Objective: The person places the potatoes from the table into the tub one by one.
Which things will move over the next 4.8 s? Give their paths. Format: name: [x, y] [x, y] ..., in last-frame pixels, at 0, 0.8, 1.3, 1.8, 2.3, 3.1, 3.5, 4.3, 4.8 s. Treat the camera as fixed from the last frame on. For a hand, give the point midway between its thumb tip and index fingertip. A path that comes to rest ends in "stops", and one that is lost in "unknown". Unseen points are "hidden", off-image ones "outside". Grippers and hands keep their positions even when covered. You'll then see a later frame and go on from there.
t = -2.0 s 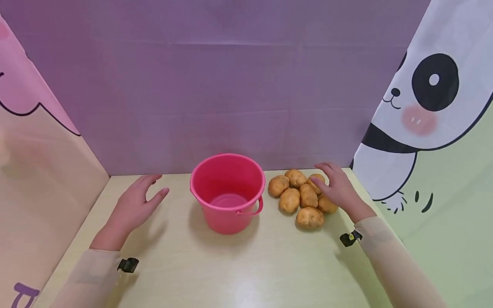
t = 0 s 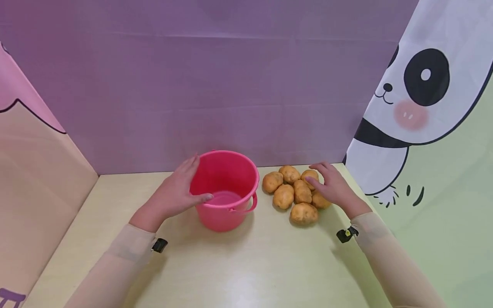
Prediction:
round yellow-brown potato: [321, 199] [321, 199] [321, 198] [321, 198] [323, 193] [307, 178] [293, 171] [268, 161] [248, 160]
right hand: [300, 173] [305, 188] [306, 193] [305, 195] [308, 191] [292, 176] [279, 170] [252, 162] [234, 162]

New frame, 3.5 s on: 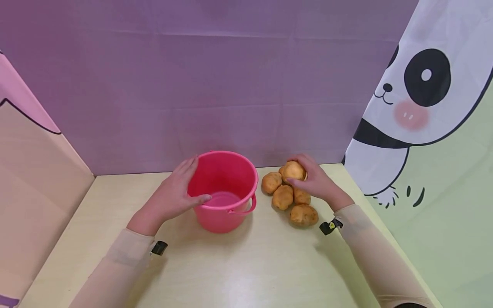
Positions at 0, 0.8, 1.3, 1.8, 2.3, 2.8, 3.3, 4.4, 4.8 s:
round yellow-brown potato: [293, 172] [268, 162] [249, 161] [230, 161] [217, 164] [213, 164] [212, 166] [223, 202] [223, 202]
right hand: [279, 171] [252, 162] [234, 163] [217, 164] [205, 167] [200, 166] [199, 168] [204, 162] [237, 157]

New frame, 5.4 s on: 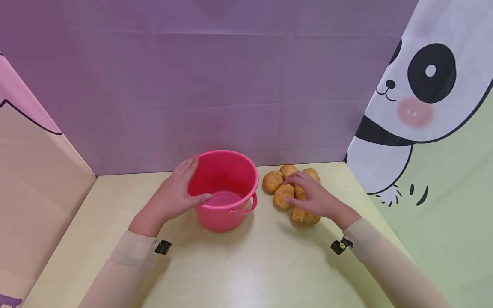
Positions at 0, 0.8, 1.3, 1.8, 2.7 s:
right hand: [276, 192] [288, 211] [287, 217] [285, 221] [286, 212]

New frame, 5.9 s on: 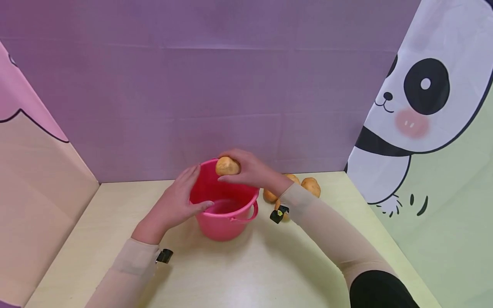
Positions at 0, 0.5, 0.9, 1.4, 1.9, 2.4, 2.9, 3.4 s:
large oval potato: [228, 167] [216, 165] [215, 165] [214, 170] [232, 203] stops
right hand: [214, 171] [204, 169] [203, 170] [202, 173] [204, 173] [208, 164] [233, 160] [269, 165]

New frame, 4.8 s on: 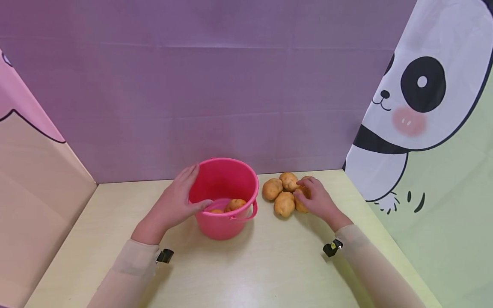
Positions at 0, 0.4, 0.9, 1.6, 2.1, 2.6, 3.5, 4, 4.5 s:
oblong yellow-brown potato: [303, 201] [301, 201] [301, 200] [302, 199] [303, 193] [299, 186] [289, 175] [281, 170] [270, 164]
right hand: [288, 188] [287, 193] [285, 197] [285, 196] [287, 191] [283, 184] [271, 174] [264, 170] [254, 164]

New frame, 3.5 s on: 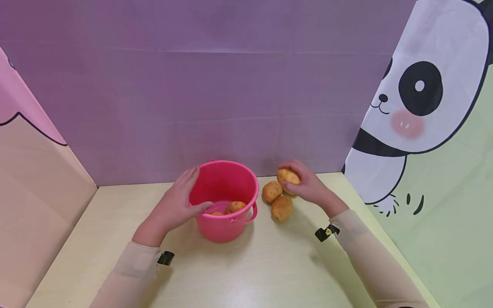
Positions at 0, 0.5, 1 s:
oblong yellow-brown potato: [289, 177] [281, 172] [271, 166]
right hand: [272, 176] [264, 172] [254, 166]

